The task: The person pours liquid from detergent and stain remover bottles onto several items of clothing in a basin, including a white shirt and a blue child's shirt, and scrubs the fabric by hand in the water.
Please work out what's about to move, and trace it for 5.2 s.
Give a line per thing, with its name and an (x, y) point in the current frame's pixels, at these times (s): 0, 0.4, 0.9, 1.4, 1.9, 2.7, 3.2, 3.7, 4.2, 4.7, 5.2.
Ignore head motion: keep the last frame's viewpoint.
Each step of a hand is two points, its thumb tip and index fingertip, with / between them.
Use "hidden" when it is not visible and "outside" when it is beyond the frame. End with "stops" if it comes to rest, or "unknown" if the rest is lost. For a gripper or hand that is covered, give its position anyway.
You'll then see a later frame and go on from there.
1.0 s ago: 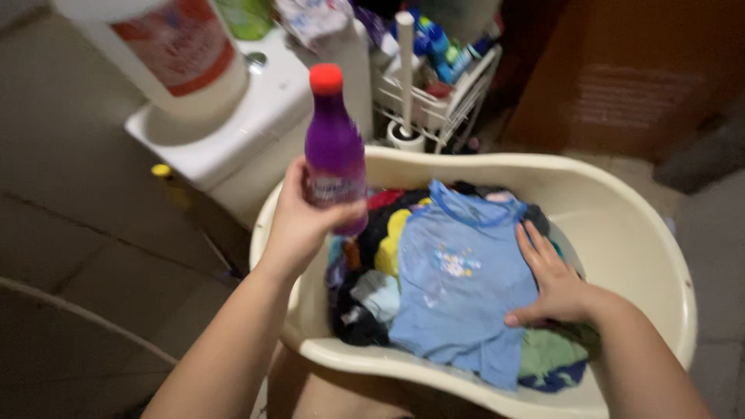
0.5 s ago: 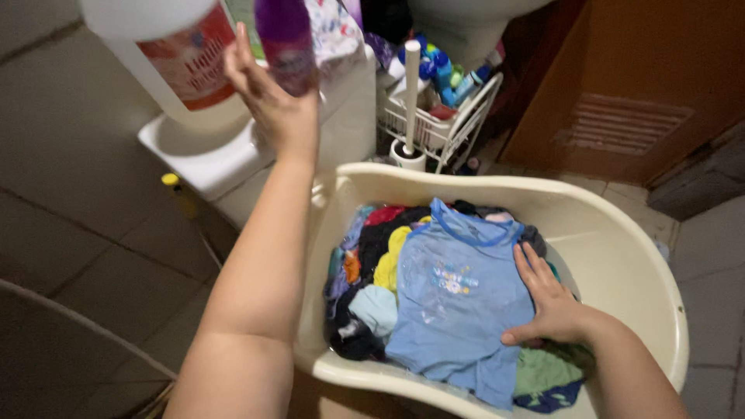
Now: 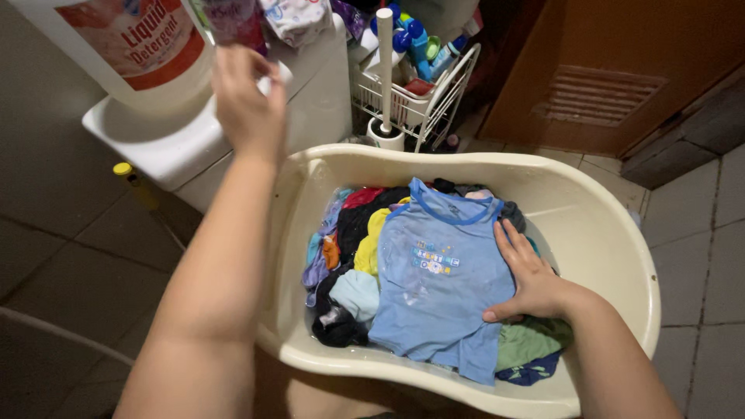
blue child's shirt: (440, 279) (440, 279) (450, 280) (446, 309) (464, 264) (439, 233) (395, 117) outside (268, 68) (155, 114) (137, 112)
left hand: (277, 79)/(270, 77) (402, 199)/(411, 177) (415, 196)/(420, 191) (405, 274)/(409, 249) (463, 275)/(474, 261) (414, 236)/(416, 224) (378, 97)/(367, 92) (351, 25)/outside (260, 85)/(228, 39) (123, 103)/(98, 90) (102, 107)/(89, 87)
right hand: (489, 321)/(497, 224) (509, 221)/(511, 190) (515, 210)/(518, 203) (487, 295)/(500, 272) (490, 255)/(484, 253) (469, 222)/(464, 197) (484, 218)/(470, 199) (470, 227)/(454, 215) (460, 232)/(443, 223) stops

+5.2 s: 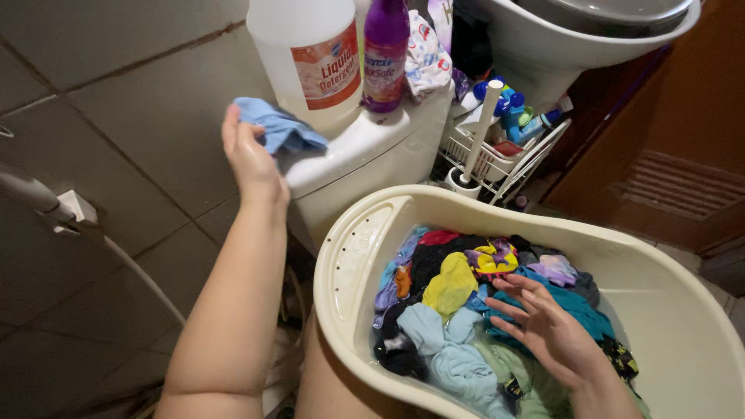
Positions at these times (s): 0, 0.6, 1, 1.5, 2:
yellow garment: (451, 283) (451, 283) (451, 283) (491, 297) (540, 280)
left hand: (257, 120)/(248, 104) (400, 252)/(408, 243) (462, 337)/(485, 302) (483, 329)/(512, 298) (512, 272)/(543, 262)
right hand: (529, 287)/(508, 277) (505, 319)/(511, 296) (494, 358)/(497, 303) (551, 346)/(560, 304) (487, 339)/(490, 314)

